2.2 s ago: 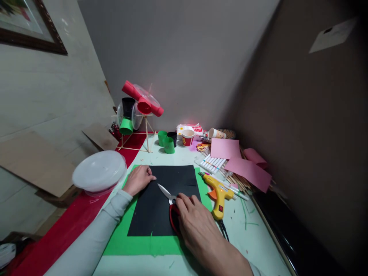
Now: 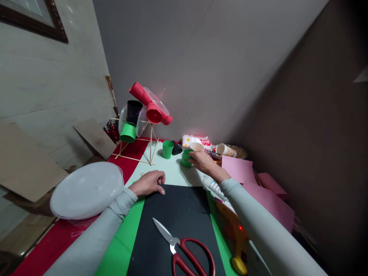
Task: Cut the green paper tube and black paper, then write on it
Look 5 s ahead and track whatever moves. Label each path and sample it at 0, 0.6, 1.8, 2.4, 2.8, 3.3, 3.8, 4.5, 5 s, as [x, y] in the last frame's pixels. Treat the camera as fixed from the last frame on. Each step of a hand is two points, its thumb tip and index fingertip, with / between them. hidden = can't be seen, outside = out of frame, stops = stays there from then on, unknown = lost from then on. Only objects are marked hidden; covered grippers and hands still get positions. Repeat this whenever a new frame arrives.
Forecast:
red-handled scissors: [179, 248] [179, 248] [179, 248] [179, 248] [177, 246] [174, 250] [173, 259] [170, 274] outside
black paper strip: [178, 198] [178, 198] [178, 198] [178, 198] [178, 198] [184, 202] [181, 202] [177, 216] [168, 212]
left hand: [163, 193]/[162, 184] [162, 194]/[162, 184] [163, 193]/[162, 184] [165, 186]/[165, 182] [177, 193]/[175, 184] [184, 210]/[188, 202] [182, 210]/[186, 193] [171, 225]/[187, 212] [169, 217]/[184, 205]
right hand: [187, 163]/[188, 158] [171, 144]/[170, 141] [180, 149]/[179, 145] [210, 128]/[205, 128] outside/[179, 262] outside/[179, 258] outside outside outside

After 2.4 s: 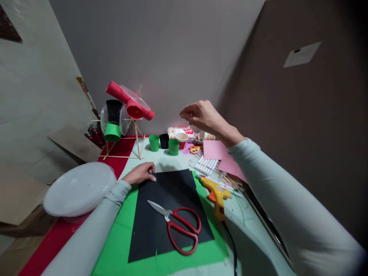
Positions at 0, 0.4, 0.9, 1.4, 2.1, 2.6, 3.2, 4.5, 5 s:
red-handled scissors: [173, 220] [171, 218] [169, 222] [168, 227] [167, 238] [167, 240] [184, 192] [206, 179] [202, 181]
black paper strip: [168, 179] [168, 179] [173, 183] [171, 184] [168, 195] [159, 193] [104, 185] [168, 231] [184, 260]
left hand: [156, 175]/[156, 172] [167, 178]/[165, 171] [174, 190]/[177, 183] [172, 190]/[175, 176] [164, 203]/[176, 190] [161, 197]/[173, 185] [110, 173]/[109, 181] [155, 224]/[161, 226] [169, 255]/[177, 261]
right hand: [184, 116]/[181, 117] [176, 244]/[173, 227] [181, 240]/[173, 225] [182, 248]/[173, 237] [176, 250]/[174, 244] [183, 257]/[176, 249] [196, 200]/[192, 200] [210, 181]/[209, 178] [208, 183]/[207, 181]

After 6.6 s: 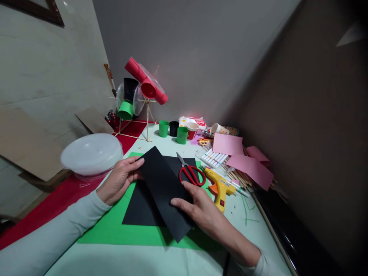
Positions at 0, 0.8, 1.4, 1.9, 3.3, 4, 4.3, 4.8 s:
green paper tube: [182, 136] [182, 136] [182, 136] [182, 135] [166, 135] stops
black paper strip: [166, 192] [164, 197] [169, 199] [166, 204] [160, 202] [164, 202] stops
left hand: [149, 162]/[147, 163] [151, 170]/[146, 173] [150, 175]/[144, 184] [150, 180]/[146, 185] stops
right hand: [169, 200]/[169, 194] [180, 194]/[186, 196] [189, 181]/[192, 190] [180, 138]/[181, 132] [167, 212]/[172, 218] [171, 224]/[168, 225] [172, 223]/[168, 225] [172, 223]/[168, 228]

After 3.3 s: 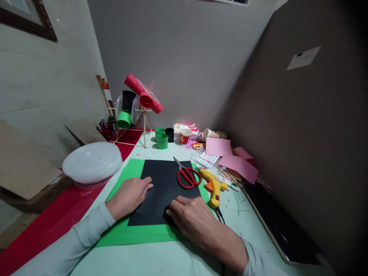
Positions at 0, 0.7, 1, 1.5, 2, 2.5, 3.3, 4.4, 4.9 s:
black paper strip: [163, 202] [166, 202] [167, 202] [167, 203] [169, 203] [167, 205] [152, 183] [111, 152] [110, 158]
large black paper sheet: [164, 186] [164, 186] [164, 186] [164, 186] [164, 186] [164, 186] [164, 186] [164, 178] [165, 179]
left hand: [151, 184]/[148, 191] [152, 181]/[146, 192] [151, 181]/[146, 192] [150, 183]/[146, 190] [148, 183]/[153, 182] [150, 185]/[151, 186] [135, 160]/[135, 162] [86, 142]/[86, 138] [89, 144]/[91, 142]
right hand: [170, 210]/[175, 216] [174, 221]/[171, 222] [175, 221]/[172, 222] [175, 220]/[172, 225] [172, 210]/[168, 215] [171, 212]/[167, 211] [168, 233]/[168, 235] [186, 198]/[179, 197] [181, 201]/[177, 204]

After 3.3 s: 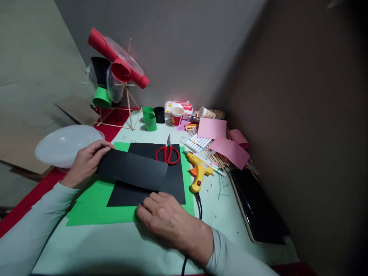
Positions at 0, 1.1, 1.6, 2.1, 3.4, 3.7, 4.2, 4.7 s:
black paper strip: [132, 169] [77, 140] [78, 147] hidden [86, 147] [78, 148] hidden hidden
large black paper sheet: [151, 178] [146, 164] [147, 165] [141, 186] [153, 153] [145, 173] [127, 214] [132, 220]
left hand: [110, 147]/[113, 148] [41, 129]/[36, 126] [45, 132]/[46, 129] unknown
right hand: [144, 216]/[144, 217] [161, 186]/[156, 184] [160, 187]/[155, 190] [153, 201]/[150, 201] [182, 159]/[173, 153] unknown

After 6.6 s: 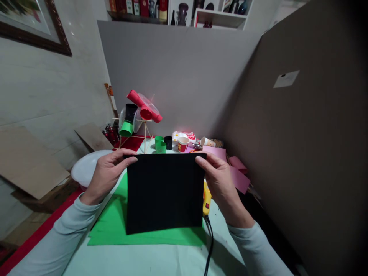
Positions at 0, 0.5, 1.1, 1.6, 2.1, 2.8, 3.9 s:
black paper strip: hidden hidden [144, 190] [137, 196] hidden hidden hidden
large black paper sheet: [166, 192] [165, 187] [167, 192] [165, 196] [164, 195] [163, 193] [158, 166]
left hand: [138, 157]/[138, 155] [136, 172]/[135, 169] [153, 187]/[153, 186] [145, 182]/[145, 172] [145, 184]/[144, 176] [144, 183]/[144, 173] [141, 169]/[135, 158]
right hand: [195, 157]/[194, 153] [156, 220]/[150, 217] [147, 242]/[142, 232] [185, 174]/[189, 166] [183, 177]/[188, 166] [182, 180]/[180, 174] [193, 174]/[186, 170]

